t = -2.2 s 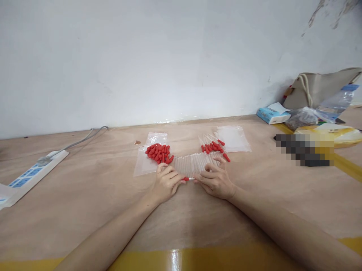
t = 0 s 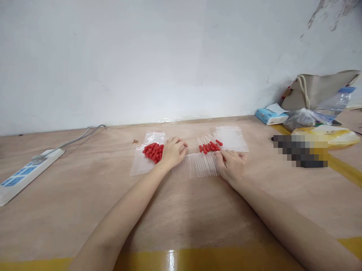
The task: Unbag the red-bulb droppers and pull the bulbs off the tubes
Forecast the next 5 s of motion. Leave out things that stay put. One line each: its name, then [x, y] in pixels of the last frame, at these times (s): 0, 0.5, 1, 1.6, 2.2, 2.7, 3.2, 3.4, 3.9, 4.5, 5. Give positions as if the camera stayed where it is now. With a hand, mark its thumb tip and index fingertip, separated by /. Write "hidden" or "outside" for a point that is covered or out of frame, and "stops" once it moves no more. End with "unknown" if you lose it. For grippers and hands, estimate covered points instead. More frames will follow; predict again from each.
red rubber bulb: hidden [203, 140] [193, 152] [197, 171] [190, 182] [223, 142] [221, 154] [221, 154] [219, 156] hidden hidden
clear dropper tube: hidden hidden hidden [189, 170] [182, 182] [175, 159] [177, 167] [176, 167] hidden hidden hidden
red rubber bulb: hidden hidden hidden hidden hidden hidden hidden hidden [218, 147] [214, 142] [198, 174]
clear dropper tube: hidden hidden hidden hidden hidden hidden hidden hidden hidden [209, 136] [189, 174]
left hand: [185, 148]/[186, 148] [203, 146]/[206, 149] [187, 155]/[195, 149] [188, 171]/[194, 167] [175, 181]/[180, 181] [164, 172]/[170, 162] [176, 171]/[180, 167] [180, 177]/[182, 168] [183, 182]/[184, 169] [180, 176]/[182, 167] [185, 177]/[190, 172]
right hand: [219, 152]/[218, 159] [223, 149]/[220, 155] [215, 153]/[212, 153] [196, 171]/[193, 165] [197, 180]/[195, 181] [223, 146]/[221, 143] [221, 156]/[224, 157] [219, 155]/[223, 157] [218, 146]/[220, 147] [215, 140]/[214, 143] [205, 175]/[200, 172]

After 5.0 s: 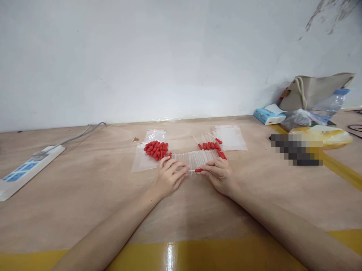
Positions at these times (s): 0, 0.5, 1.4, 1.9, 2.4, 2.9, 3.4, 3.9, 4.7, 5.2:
red rubber bulb: [199, 171] [196, 177] [228, 147] [221, 153] [221, 152] [222, 153] hidden hidden hidden hidden
clear dropper tube: [189, 171] [189, 177] [179, 154] [178, 161] [177, 164] [177, 165] hidden hidden hidden hidden
red rubber bulb: [219, 141] [219, 141] [219, 141] [219, 141] [219, 141] [219, 141] [218, 140] [201, 167] [196, 179] [198, 182]
clear dropper tube: hidden hidden hidden [213, 135] [213, 135] [213, 135] [212, 135] [189, 168] [189, 179] [190, 181]
left hand: [186, 174]/[191, 168] [187, 176]/[189, 175] [172, 161]/[179, 154] [182, 170]/[184, 163] [187, 177]/[185, 163] [182, 178]/[181, 163] [182, 178]/[179, 163] [180, 172]/[184, 161] [184, 178]/[187, 178] [184, 179]/[188, 180]
right hand: [205, 171]/[200, 169] [198, 177]/[198, 175] [225, 150]/[228, 145] [222, 154]/[224, 155] [223, 154]/[223, 153] [226, 146]/[226, 147] [219, 141]/[221, 144] [207, 168]/[206, 168] [200, 178]/[202, 180] [202, 183]/[203, 184]

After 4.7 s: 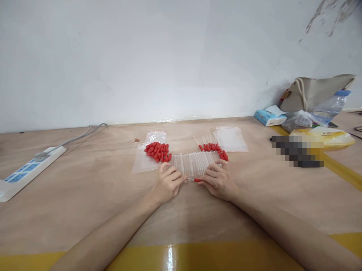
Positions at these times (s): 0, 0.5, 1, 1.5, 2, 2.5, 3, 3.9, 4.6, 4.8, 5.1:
red rubber bulb: [197, 180] [199, 183] [222, 156] [231, 151] [229, 154] [228, 156] hidden hidden hidden hidden hidden
clear dropper tube: [189, 180] [191, 182] [178, 165] [177, 157] [176, 164] [176, 164] hidden hidden hidden hidden hidden
red rubber bulb: hidden hidden hidden hidden hidden [218, 147] [219, 146] [195, 175] [195, 181] [213, 166] [229, 147]
clear dropper tube: hidden hidden hidden hidden hidden hidden [215, 139] [187, 175] [188, 179] [170, 165] [171, 156]
left hand: [184, 179]/[187, 179] [184, 180]/[188, 181] [170, 170]/[177, 164] [173, 165]/[178, 160] [182, 178]/[183, 166] [179, 173]/[180, 164] [175, 170]/[178, 165] [184, 177]/[187, 174] [183, 179]/[184, 178] [167, 167]/[171, 165] [166, 163]/[172, 155]
right hand: [200, 180]/[202, 181] [203, 184]/[203, 185] [224, 160]/[220, 158] [230, 154]/[233, 153] [228, 155]/[226, 155] [229, 151]/[229, 151] [217, 144]/[221, 149] [200, 177]/[199, 175] [198, 181]/[199, 181] [212, 168]/[210, 167] [228, 151]/[227, 147]

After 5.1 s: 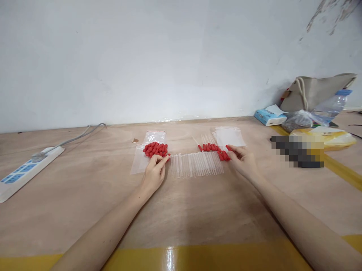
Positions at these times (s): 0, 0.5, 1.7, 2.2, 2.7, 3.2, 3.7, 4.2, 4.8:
clear dropper tube: [170, 157] [172, 166] hidden hidden hidden hidden hidden hidden hidden
red rubber bulb: hidden [216, 147] [217, 147] [215, 141] [195, 178] [195, 181] [221, 153] [228, 150] [231, 154]
clear dropper tube: hidden hidden [212, 138] [210, 134] [185, 177] [188, 181] [171, 156] [172, 162] [172, 165]
left hand: [165, 163]/[171, 155] [175, 170]/[178, 163] [172, 170]/[175, 165] [172, 170]/[176, 164] [181, 177]/[185, 173] [183, 180]/[185, 180] [165, 166]/[170, 156] [170, 165]/[173, 163] [175, 169]/[176, 165]
right hand: [228, 151]/[227, 147] [228, 153]/[231, 154] [214, 147]/[217, 149] [217, 143]/[217, 144] [201, 181]/[196, 175] [197, 181]/[197, 181] [224, 156]/[220, 151] [228, 153]/[231, 152] [234, 150]/[233, 150]

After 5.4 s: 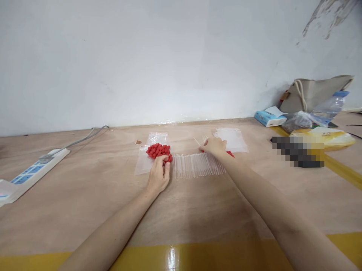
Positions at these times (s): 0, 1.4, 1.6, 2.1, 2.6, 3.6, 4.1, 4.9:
red rubber bulb: [202, 149] [198, 180] [198, 181] [215, 164] [229, 149] hidden hidden hidden
clear dropper tube: [197, 142] [191, 180] [192, 180] [181, 166] [178, 159] [175, 166] hidden hidden
red rubber bulb: hidden hidden hidden hidden [217, 149] [217, 149] [219, 144] [197, 177]
clear dropper tube: hidden hidden hidden hidden hidden hidden [215, 138] [190, 177]
left hand: [168, 164]/[168, 158] [187, 179]/[189, 179] [186, 180]/[188, 180] [174, 170]/[180, 165] [177, 164]/[181, 163] [175, 168]/[178, 165] [175, 168]/[177, 165] [187, 178]/[188, 177]
right hand: [201, 149]/[205, 149] [202, 179]/[201, 180] [203, 180]/[200, 181] [216, 166]/[212, 164] [232, 151]/[233, 150] [218, 148]/[220, 151] [217, 143]/[220, 147] [201, 176]/[199, 176]

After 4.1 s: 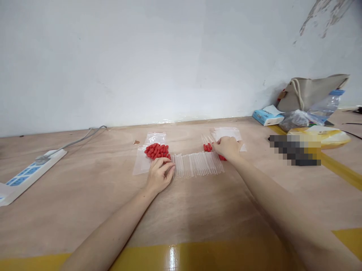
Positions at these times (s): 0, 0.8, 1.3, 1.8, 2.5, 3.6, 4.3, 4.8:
red rubber bulb: [218, 143] [195, 177] [195, 182] [210, 171] [227, 149] hidden hidden hidden
clear dropper tube: [213, 137] [188, 177] [188, 180] [179, 171] [181, 157] hidden hidden hidden
clear dropper with red bulb: hidden [212, 144] [212, 144] [212, 144] [212, 144] [212, 144] [204, 145] [193, 178]
left hand: [173, 168]/[175, 165] [186, 177]/[187, 176] [186, 180]/[186, 179] [176, 174]/[177, 172] [182, 162]/[186, 160] [178, 173]/[180, 166] [177, 172]/[178, 159] [187, 179]/[189, 177]
right hand: [216, 142]/[218, 147] [199, 175]/[197, 176] [202, 180]/[199, 182] [210, 173]/[209, 174] [228, 151]/[231, 150] [213, 144]/[215, 146] [208, 147]/[208, 148] [199, 176]/[196, 175]

